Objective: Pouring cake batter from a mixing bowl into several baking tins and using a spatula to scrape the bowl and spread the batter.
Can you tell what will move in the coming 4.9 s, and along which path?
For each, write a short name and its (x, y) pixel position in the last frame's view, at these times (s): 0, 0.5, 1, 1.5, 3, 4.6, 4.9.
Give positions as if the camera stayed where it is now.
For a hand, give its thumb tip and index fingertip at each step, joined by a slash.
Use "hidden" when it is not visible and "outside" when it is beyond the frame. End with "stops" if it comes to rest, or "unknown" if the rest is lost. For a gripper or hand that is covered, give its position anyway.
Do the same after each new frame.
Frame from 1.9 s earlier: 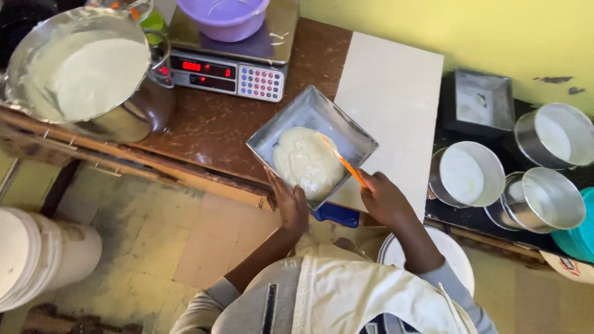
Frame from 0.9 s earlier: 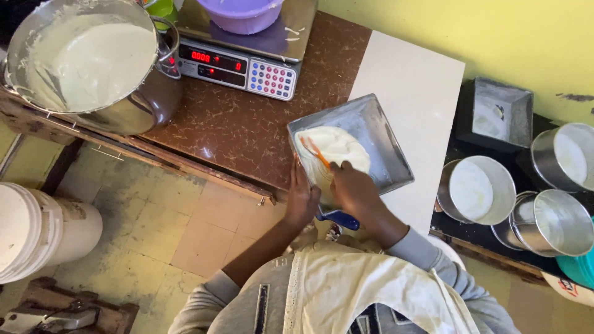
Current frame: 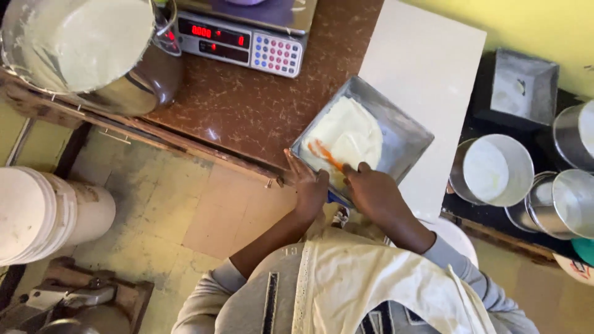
square metal baking tin: (362, 142) (362, 160) (368, 146) (363, 142) (357, 146) (377, 144) (384, 131)
orange spatula: (331, 161) (378, 161) (351, 164) (365, 126) (369, 154) (406, 164) (422, 151)
left hand: (323, 172)/(285, 150) (339, 202)/(311, 160) (316, 147)/(315, 127) (336, 179)/(290, 159) (307, 148)/(304, 134) (315, 146)/(312, 131) (324, 148)/(316, 137)
right hand: (351, 184)/(347, 175) (399, 183)/(391, 174) (376, 176)/(371, 176) (380, 152)/(376, 145) (389, 175)/(384, 172) (438, 187)/(437, 177) (450, 182)/(448, 184)

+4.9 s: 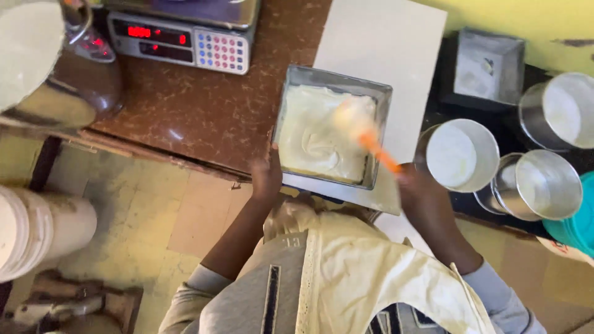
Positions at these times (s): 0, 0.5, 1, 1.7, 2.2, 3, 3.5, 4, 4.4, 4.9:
square metal baking tin: (332, 127) (321, 132) stops
orange spatula: (373, 145) (372, 147) (376, 132) (300, 150) (305, 147) (333, 104) (390, 110) (347, 162) (383, 105) (352, 131)
purple plastic bowl: outside outside outside outside outside (231, 5) (256, 13) (263, 21) (293, 64) (249, 41)
left hand: (279, 148)/(271, 136) (184, 37)/(177, 24) outside (224, 35)/(230, 57) (172, 39)/(182, 65) (207, 39)/(211, 71) (235, 76)/(226, 68) (261, 70)/(259, 72) (290, 103)/(268, 117) (233, 69)/(233, 93)
right hand: (401, 176)/(401, 178) (389, 180)/(385, 193) (386, 169)/(373, 185) (332, 188)/(322, 160) (332, 178)/(327, 152) (345, 138)/(340, 121) (397, 152)/(408, 131) (362, 189)/(363, 170) (396, 152)/(398, 117) (365, 170)/(359, 161)

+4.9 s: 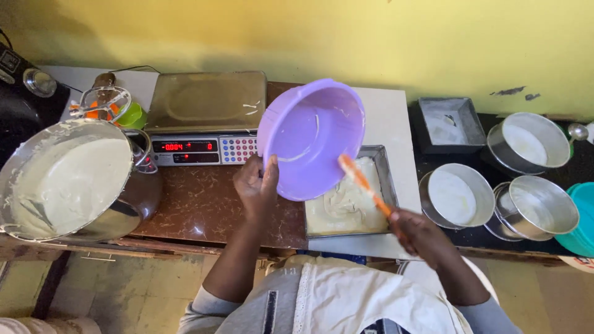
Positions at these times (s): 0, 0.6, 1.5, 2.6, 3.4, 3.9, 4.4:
square metal baking tin: (351, 193) (351, 193) (349, 193) outside outside outside hidden
orange spatula: (368, 188) (348, 192) (395, 183) outside outside outside outside
purple plastic bowl: (311, 139) (329, 125) (215, 96) (246, 119) stops
left hand: (275, 158)/(275, 176) (298, 160)/(295, 172) (202, 135)/(211, 139) outside outside/(463, 329) outside unknown
right hand: (390, 219)/(380, 212) (378, 219)/(368, 203) (398, 207)/(404, 210) outside outside outside outside

